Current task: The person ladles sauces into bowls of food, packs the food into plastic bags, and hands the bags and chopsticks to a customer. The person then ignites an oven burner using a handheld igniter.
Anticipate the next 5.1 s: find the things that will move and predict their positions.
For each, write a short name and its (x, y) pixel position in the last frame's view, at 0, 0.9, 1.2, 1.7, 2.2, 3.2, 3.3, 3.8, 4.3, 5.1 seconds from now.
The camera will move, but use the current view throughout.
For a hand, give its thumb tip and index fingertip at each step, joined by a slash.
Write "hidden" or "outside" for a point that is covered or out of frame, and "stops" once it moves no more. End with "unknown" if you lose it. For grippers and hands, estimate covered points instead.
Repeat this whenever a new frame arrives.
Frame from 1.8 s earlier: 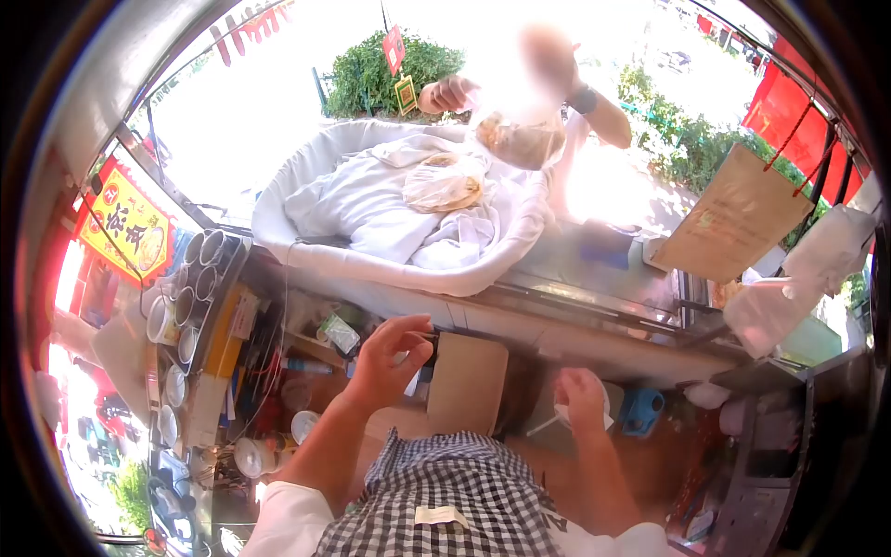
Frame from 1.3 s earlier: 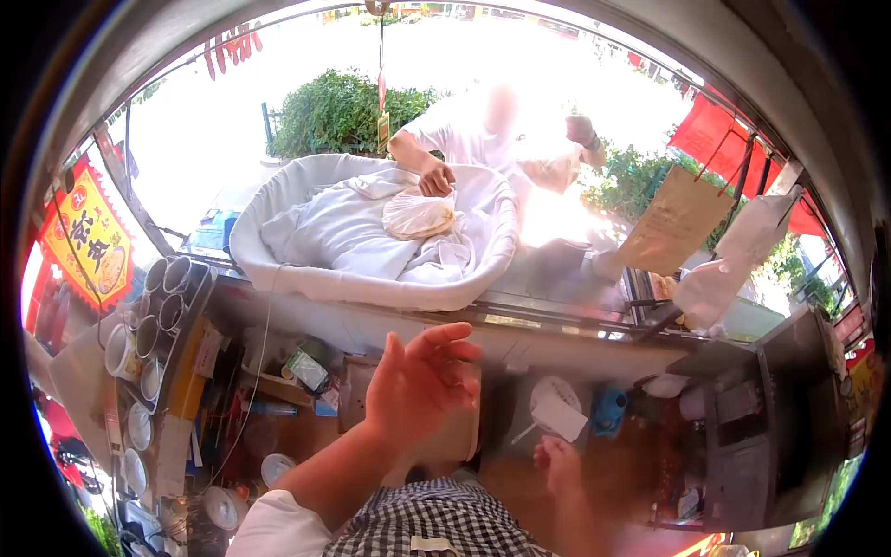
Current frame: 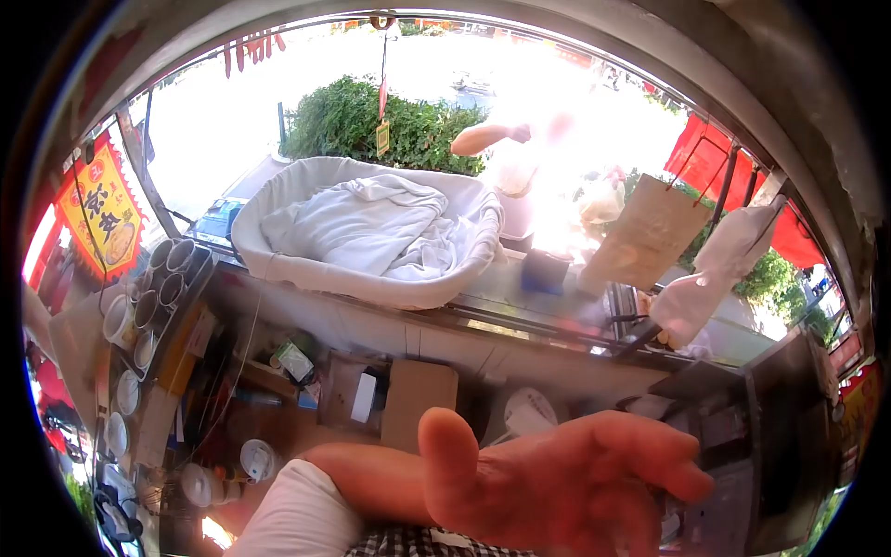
left hand: (402, 396)/(685, 418) (240, 320)/(357, 289) (224, 315)/(244, 296) (272, 410)/(268, 395) (280, 445)/(273, 431) (273, 469)/(269, 470) (272, 468)/(268, 469) (269, 468)/(264, 468) (266, 466)/(260, 464) (267, 449)/(261, 447)
right hand: (549, 455)/(541, 454) (504, 433)/(497, 433) (443, 387)/(439, 388) (135, 55)/(155, 25) outside outside outside outside outside unknown

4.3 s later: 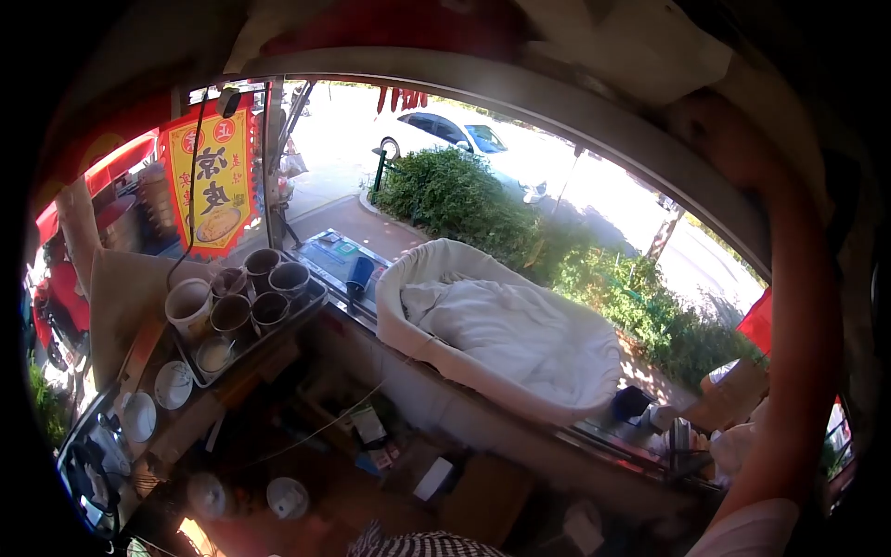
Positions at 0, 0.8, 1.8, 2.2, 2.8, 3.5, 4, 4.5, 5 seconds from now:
wrapped disposable chopsticks: hidden (743, 146) (599, 455) (602, 493) (621, 517) (713, 496) (761, 467) (800, 436) hidden
left hand: (334, 524)/(323, 519) (344, 511)/(334, 505) (652, 458)/(654, 452) (663, 482)/(659, 485) (676, 505)/(671, 510) (596, 551)/(585, 552) (578, 556)/(567, 556) (568, 538)/(561, 538) (579, 549)/(570, 550)
right hand: (693, 131)/(680, 113) (816, 197)/(814, 182) (690, 488)/(682, 486) (671, 523)/(664, 519) (673, 542)/(663, 543) (742, 507)/(736, 510) (730, 510)/(725, 510) outside outside

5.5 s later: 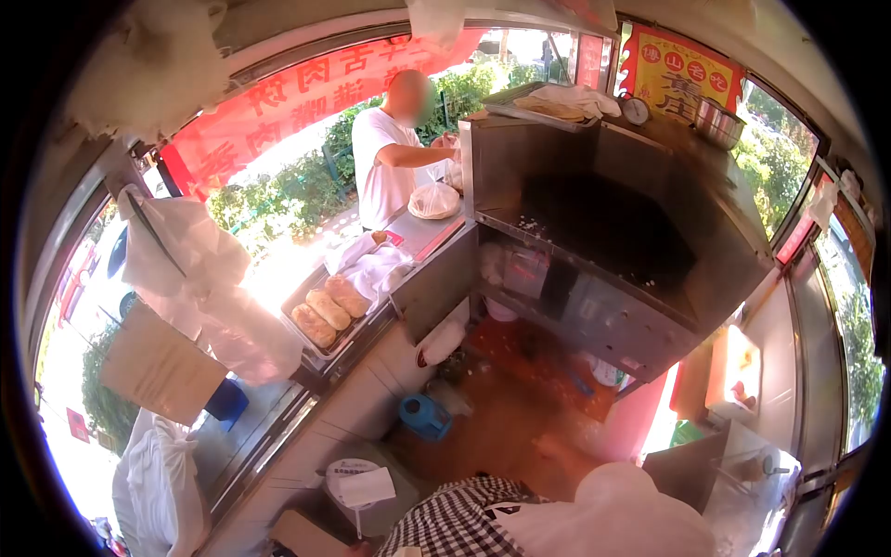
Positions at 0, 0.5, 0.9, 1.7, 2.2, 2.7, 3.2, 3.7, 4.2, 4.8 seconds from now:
left hand: (370, 533)/(369, 536) (382, 529)/(380, 534) (368, 536)/(368, 540) (359, 536)/(362, 540) (380, 527)/(381, 530) (384, 529)/(383, 532) (374, 533)/(373, 536) (390, 487)/(388, 491) (413, 480)/(409, 485) (398, 464)/(398, 468)
right hand: (529, 443)/(535, 453) (547, 445)/(550, 451) (547, 469)/(548, 470) (559, 512)/(561, 512) (557, 464)/(557, 468) (562, 452)/(561, 459) (562, 483)/(562, 483) (574, 425)/(577, 428) (579, 393)/(580, 397) (579, 460)/(580, 458)

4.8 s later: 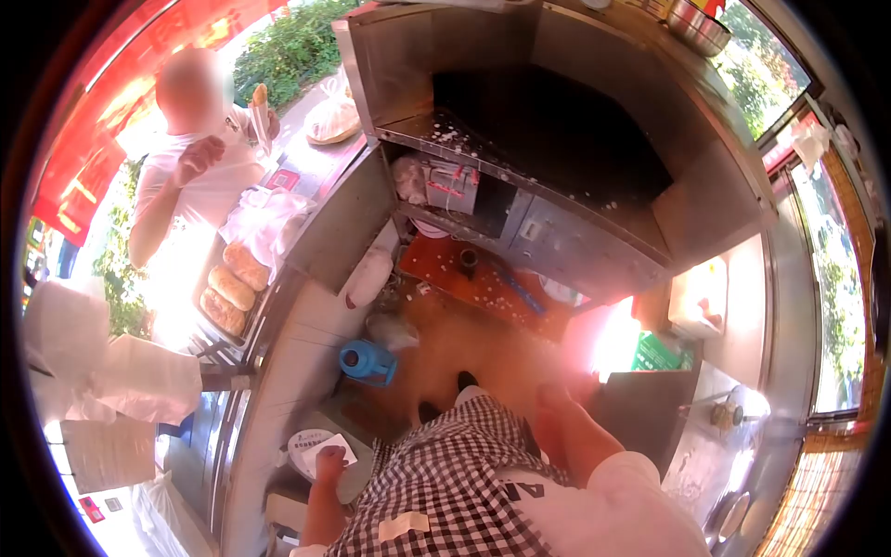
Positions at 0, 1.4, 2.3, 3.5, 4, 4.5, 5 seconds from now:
long blue handheld igniter: (522, 292) (522, 292) (522, 292) (522, 292) (522, 292) (518, 326) (574, 322)
left hand: (343, 448)/(345, 450) (373, 415)/(373, 419) (369, 381)/(369, 384) (452, 414)/(446, 404) (438, 397)/(434, 389) (455, 359)/(450, 352) (532, 237)/(527, 240)
right hand: (537, 403)/(538, 401) (530, 331)/(531, 339) (539, 411)/(539, 410) (536, 331)/(538, 331) (519, 304)/(525, 296) (528, 360)/(535, 351) (562, 372)/(577, 357)

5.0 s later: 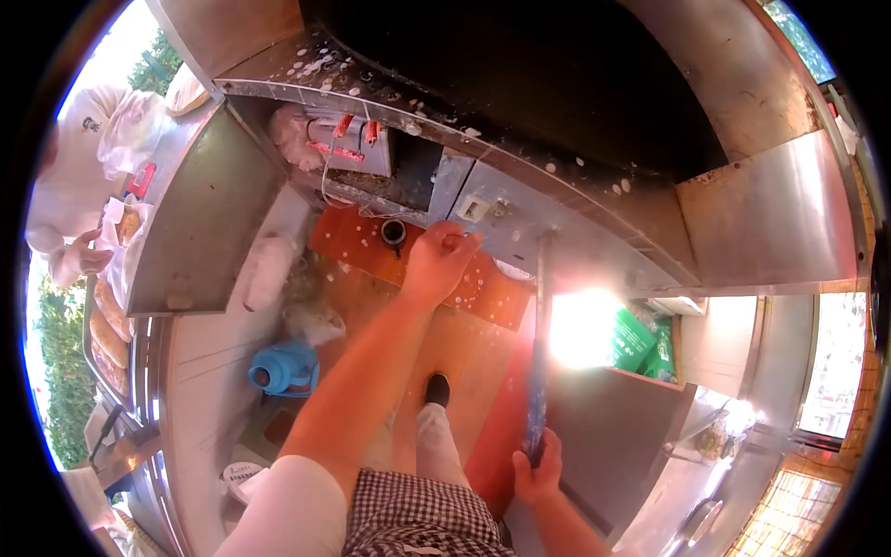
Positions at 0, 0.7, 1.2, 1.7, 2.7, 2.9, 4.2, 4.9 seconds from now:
long blue handheld igniter: (539, 362) (604, 319) (612, 284) (633, 236) (629, 247) (610, 301) (651, 280) (641, 236)
small metal gas valve: (550, 237) (550, 237) (550, 237) (550, 237) (550, 237) (551, 236) (560, 232) (572, 227)
left hand: (472, 237)/(465, 237) (490, 195)/(508, 216) (474, 256)/(486, 284) (391, 454)/(386, 454) (389, 457)/(382, 458) (407, 422)/(399, 424) (545, 228)/(560, 245) (588, 251)/(608, 267)
right hand: (517, 455)/(541, 430) (586, 423)/(613, 395) (592, 389)/(614, 356) (600, 338)/(616, 309) (584, 363)/(602, 338) (589, 424)/(607, 393) (676, 398)/(678, 364) (713, 348)/(709, 313)

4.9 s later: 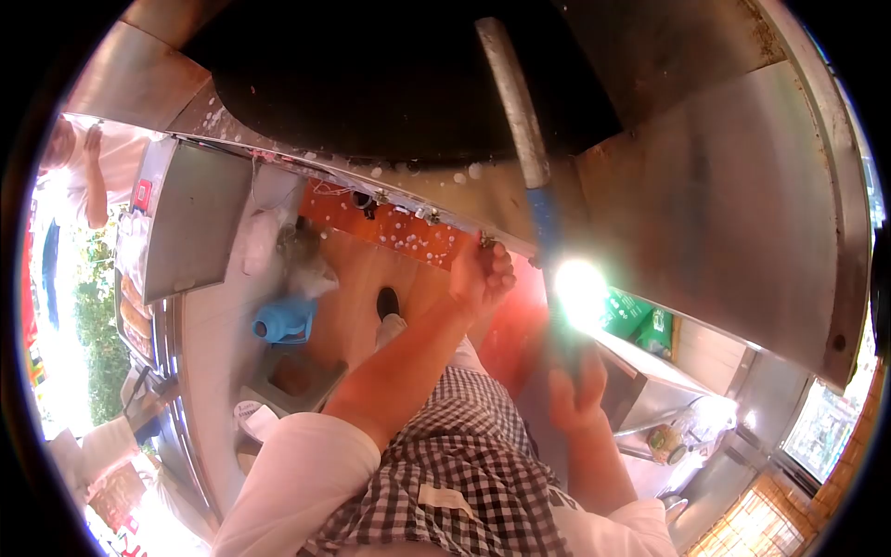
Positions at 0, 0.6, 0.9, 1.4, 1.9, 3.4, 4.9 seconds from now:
long blue handheld igniter: (542, 216) (526, 183) (520, 189) (490, 193) (416, 133) (259, 8) outside
left hand: (480, 232)/(497, 250) (541, 268)/(543, 278) (536, 266)/(543, 274) (535, 253)/(544, 270) (450, 298)/(453, 316) (343, 334)/(341, 337) (339, 333)/(337, 337)
right hand: (556, 374)/(573, 327) (556, 340)/(571, 293) (552, 349)/(563, 300) (540, 359)/(544, 316) (479, 311)/(487, 270) (285, 30)/(303, 35) outside/(348, 10)

